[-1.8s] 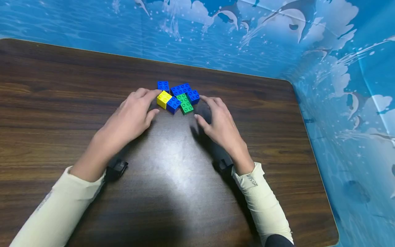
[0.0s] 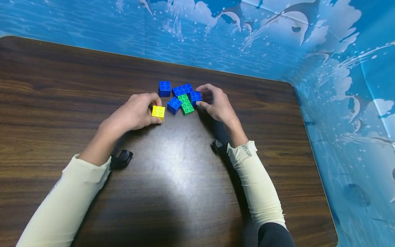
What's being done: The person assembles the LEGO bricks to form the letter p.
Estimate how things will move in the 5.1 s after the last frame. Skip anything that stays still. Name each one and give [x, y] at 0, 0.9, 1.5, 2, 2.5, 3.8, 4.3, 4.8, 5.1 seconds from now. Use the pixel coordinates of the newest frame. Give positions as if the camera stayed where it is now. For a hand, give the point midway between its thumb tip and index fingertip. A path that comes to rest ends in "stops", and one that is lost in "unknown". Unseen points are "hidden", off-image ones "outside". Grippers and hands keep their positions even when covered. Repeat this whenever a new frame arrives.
blue square brick: [196, 97] [197, 92] [179, 95] [167, 102] [161, 106] stops
left hand: [156, 116] [158, 116] [159, 115] [161, 111] [161, 114] [161, 113] [160, 113] [152, 111] [156, 106]
right hand: [192, 97] [195, 91] [177, 95] [164, 102] [158, 105] [157, 107] [172, 101] [185, 103] [183, 106]

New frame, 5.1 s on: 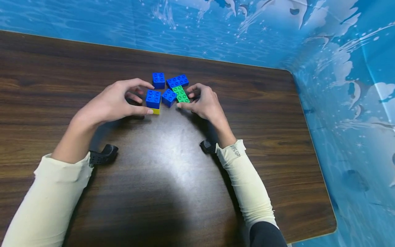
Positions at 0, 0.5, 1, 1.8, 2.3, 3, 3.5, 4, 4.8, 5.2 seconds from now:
blue square brick: [154, 98] [154, 100] [154, 102] [156, 104] [156, 105] [156, 110] stops
green long brick: [181, 95] [182, 96] [187, 92] [176, 90] [165, 94] [160, 99] stops
left hand: [149, 99] [152, 101] [151, 103] [152, 108] [151, 108] stops
right hand: [178, 99] [181, 99] [187, 94] [179, 92] [168, 95] [164, 99] [163, 99] [163, 100] [166, 96] [174, 93]

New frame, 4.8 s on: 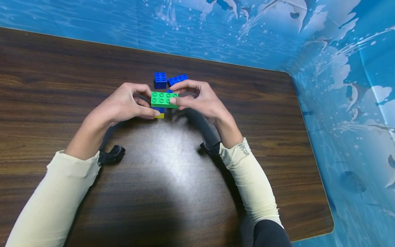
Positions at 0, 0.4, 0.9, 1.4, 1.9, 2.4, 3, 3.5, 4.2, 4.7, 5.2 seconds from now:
blue square brick: [170, 91] [170, 91] [170, 91] [171, 91] [176, 94] [185, 92] [185, 85] [180, 80] [162, 89] [161, 92] [161, 92]
left hand: [151, 109] [151, 110] [155, 107] [156, 102] [156, 101] [157, 102] stops
right hand: [168, 95] [176, 92] [172, 99] [169, 98] [173, 97] [182, 93] [184, 84] [178, 80] [162, 87] [160, 91] [160, 93]

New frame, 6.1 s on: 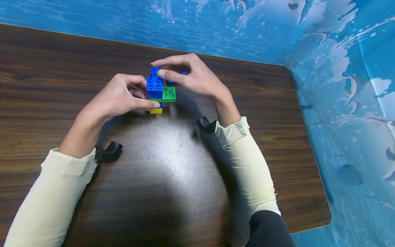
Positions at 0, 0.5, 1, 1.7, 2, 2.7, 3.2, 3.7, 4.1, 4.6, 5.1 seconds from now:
yellow square brick: [156, 110] [153, 116] stops
blue square brick: [160, 106] [157, 111] [155, 113] [155, 114] [155, 113] [151, 112] stops
green long brick: [164, 96] [162, 101] stops
blue square brick: [155, 87] [152, 92] stops
blue square brick: [156, 72] [156, 72] [155, 75] [157, 72] [157, 71] [166, 67] [172, 76] [173, 87] [172, 93] stops
left hand: [151, 100] [149, 105] [148, 106] [149, 106] [149, 106] [141, 100] [150, 96] [150, 96] [149, 98] stops
right hand: [152, 70] [153, 66] [155, 70] [157, 70] [156, 67] [166, 65] [173, 73] [174, 85] [173, 92] stops

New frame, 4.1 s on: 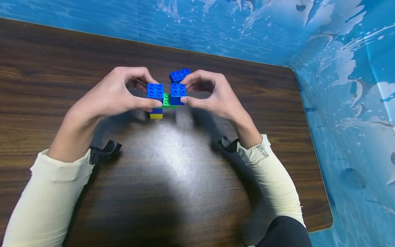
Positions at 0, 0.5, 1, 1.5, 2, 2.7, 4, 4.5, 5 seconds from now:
blue long brick: [180, 75] [180, 75] [180, 75] [180, 75] [180, 75] [180, 75] [181, 77] [183, 77] [188, 73]
right hand: [179, 92] [178, 94] [178, 94] [179, 94] [177, 93] [192, 75] [182, 73] [184, 75] [188, 73]

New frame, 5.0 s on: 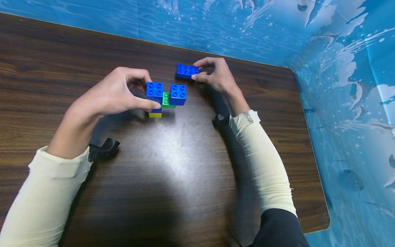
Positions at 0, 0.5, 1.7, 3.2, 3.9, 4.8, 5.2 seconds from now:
blue square brick: [155, 92] [155, 92] [155, 92] [155, 97] stops
blue long brick: [188, 71] [184, 66] [169, 71] [164, 85] stops
right hand: [188, 71] [185, 67] [175, 73] [168, 88] stops

